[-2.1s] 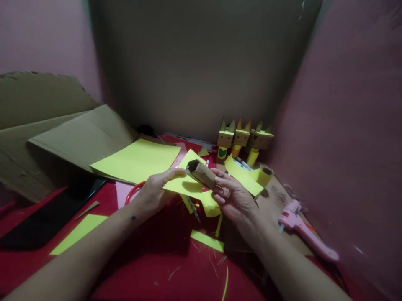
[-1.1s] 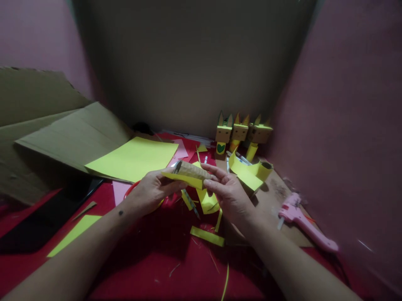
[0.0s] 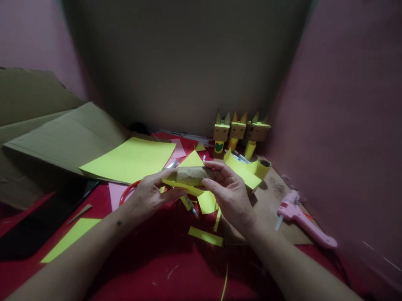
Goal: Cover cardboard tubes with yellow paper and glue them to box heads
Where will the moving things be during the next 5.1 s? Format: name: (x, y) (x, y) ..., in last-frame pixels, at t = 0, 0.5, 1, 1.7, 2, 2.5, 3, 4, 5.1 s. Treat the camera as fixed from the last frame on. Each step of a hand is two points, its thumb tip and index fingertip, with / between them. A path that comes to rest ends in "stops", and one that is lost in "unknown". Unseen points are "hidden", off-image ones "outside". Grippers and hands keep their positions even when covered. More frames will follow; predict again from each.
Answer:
brown cardboard tube: (192, 176) (192, 172) (191, 165) (193, 164) (189, 170) (190, 173) stops
left hand: (186, 190)/(189, 175) (187, 186)/(190, 177) (186, 176)/(184, 190) (178, 173)/(176, 165) (181, 182)/(183, 180) (181, 181)/(182, 183) (180, 183)/(180, 187) (181, 185)/(179, 191) (183, 187)/(183, 189)
right hand: (203, 180)/(206, 164) (205, 179)/(205, 170) (207, 179)/(202, 165) (204, 179)/(207, 166) (200, 185)/(203, 168) (200, 186)/(207, 158) (198, 188)/(204, 160) (195, 190)/(200, 166) (198, 188)/(202, 167)

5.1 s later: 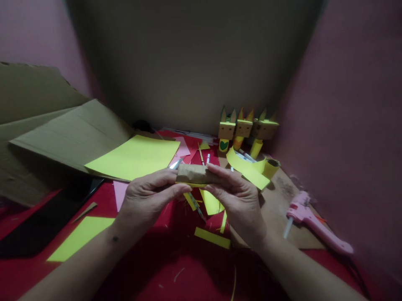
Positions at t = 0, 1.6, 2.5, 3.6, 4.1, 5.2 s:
brown cardboard tube: (196, 174) (183, 197) hidden (188, 177) hidden (200, 176)
wide yellow paper strip: (197, 186) (185, 165) (200, 207) (204, 192) (200, 195) (196, 195)
left hand: (190, 187)/(190, 189) (180, 167)/(183, 164) (190, 202)/(201, 196) (187, 187)/(194, 164) (189, 201)/(206, 181) (190, 183)/(196, 183)
right hand: (206, 188)/(211, 166) (199, 209)/(197, 172) (200, 193)/(200, 171) (209, 182)/(209, 168) (207, 180)/(209, 169) (208, 188)/(211, 158)

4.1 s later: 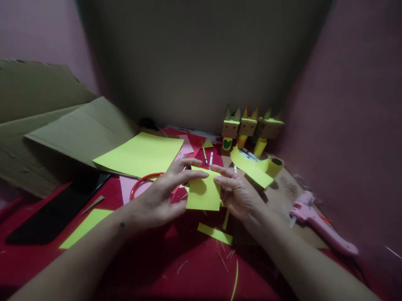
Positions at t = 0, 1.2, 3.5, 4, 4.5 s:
brown cardboard tube: hidden (204, 172) (209, 177) (209, 181) (212, 182)
wide yellow paper strip: (203, 191) (196, 169) stops
pink hot glue gun: (318, 222) (318, 222) hidden (280, 216) (259, 228)
left hand: (193, 196)/(211, 177) (195, 179)/(199, 180) (204, 182)/(205, 186) (204, 183)/(209, 189) (205, 189)/(204, 203)
right hand: (211, 177)/(212, 166) (212, 184)/(215, 155) unknown

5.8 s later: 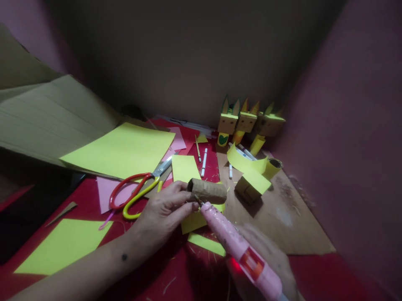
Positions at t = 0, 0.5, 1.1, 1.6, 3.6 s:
right hand: (221, 258)/(218, 225) (224, 258)/(219, 224) (229, 259)/(225, 223) (228, 257)/(226, 223) unknown

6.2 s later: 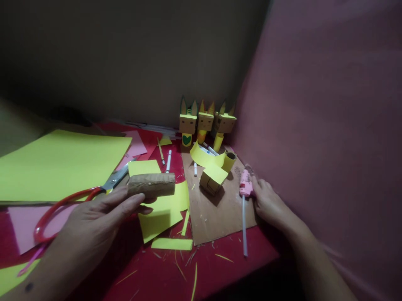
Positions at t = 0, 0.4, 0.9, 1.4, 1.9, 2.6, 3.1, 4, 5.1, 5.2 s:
brown cardboard tube: hidden (161, 194) (194, 185) (191, 163) (179, 163) (166, 166) (166, 167) (170, 171) (160, 176) (160, 176)
wide yellow paper strip: (155, 203) (155, 203) (155, 203) (136, 184) (161, 233) (155, 233) (155, 233) (156, 242) (141, 250) (140, 250)
pink hot glue gun: (247, 185) (253, 194) stops
right hand: (257, 195)/(249, 176) (209, 213)/(201, 202) (202, 199)/(199, 194) (199, 172)/(199, 167) (190, 172)/(189, 168) (183, 184)/(174, 174) (192, 178)/(183, 195) (187, 185)/(184, 177) (178, 191)/(174, 210) (177, 190)/(170, 208)

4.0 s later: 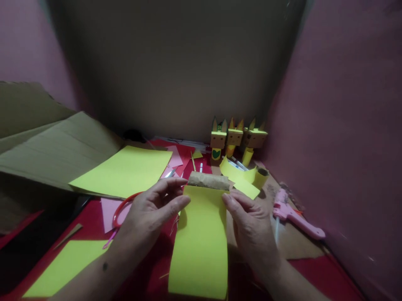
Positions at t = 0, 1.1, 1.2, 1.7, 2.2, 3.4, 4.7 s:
brown cardboard tube: (209, 181) (202, 185) (202, 185) (199, 188) (199, 188) (199, 195) (199, 201)
wide yellow paper strip: (200, 242) (190, 243) (190, 243) (190, 245) (189, 246) (192, 252) (197, 260)
left hand: (189, 196)/(186, 185) (186, 195)/(191, 189) (187, 195)/(190, 191) (187, 195)/(188, 200) (186, 196)/(189, 199) (190, 202)/(196, 195) (196, 210)/(198, 207)
right hand: (224, 196)/(221, 188) (217, 200)/(214, 217) (216, 199)/(211, 214) (214, 203)/(204, 199) (215, 203)/(205, 210) (211, 210)/(206, 201) (199, 212)/(195, 195)

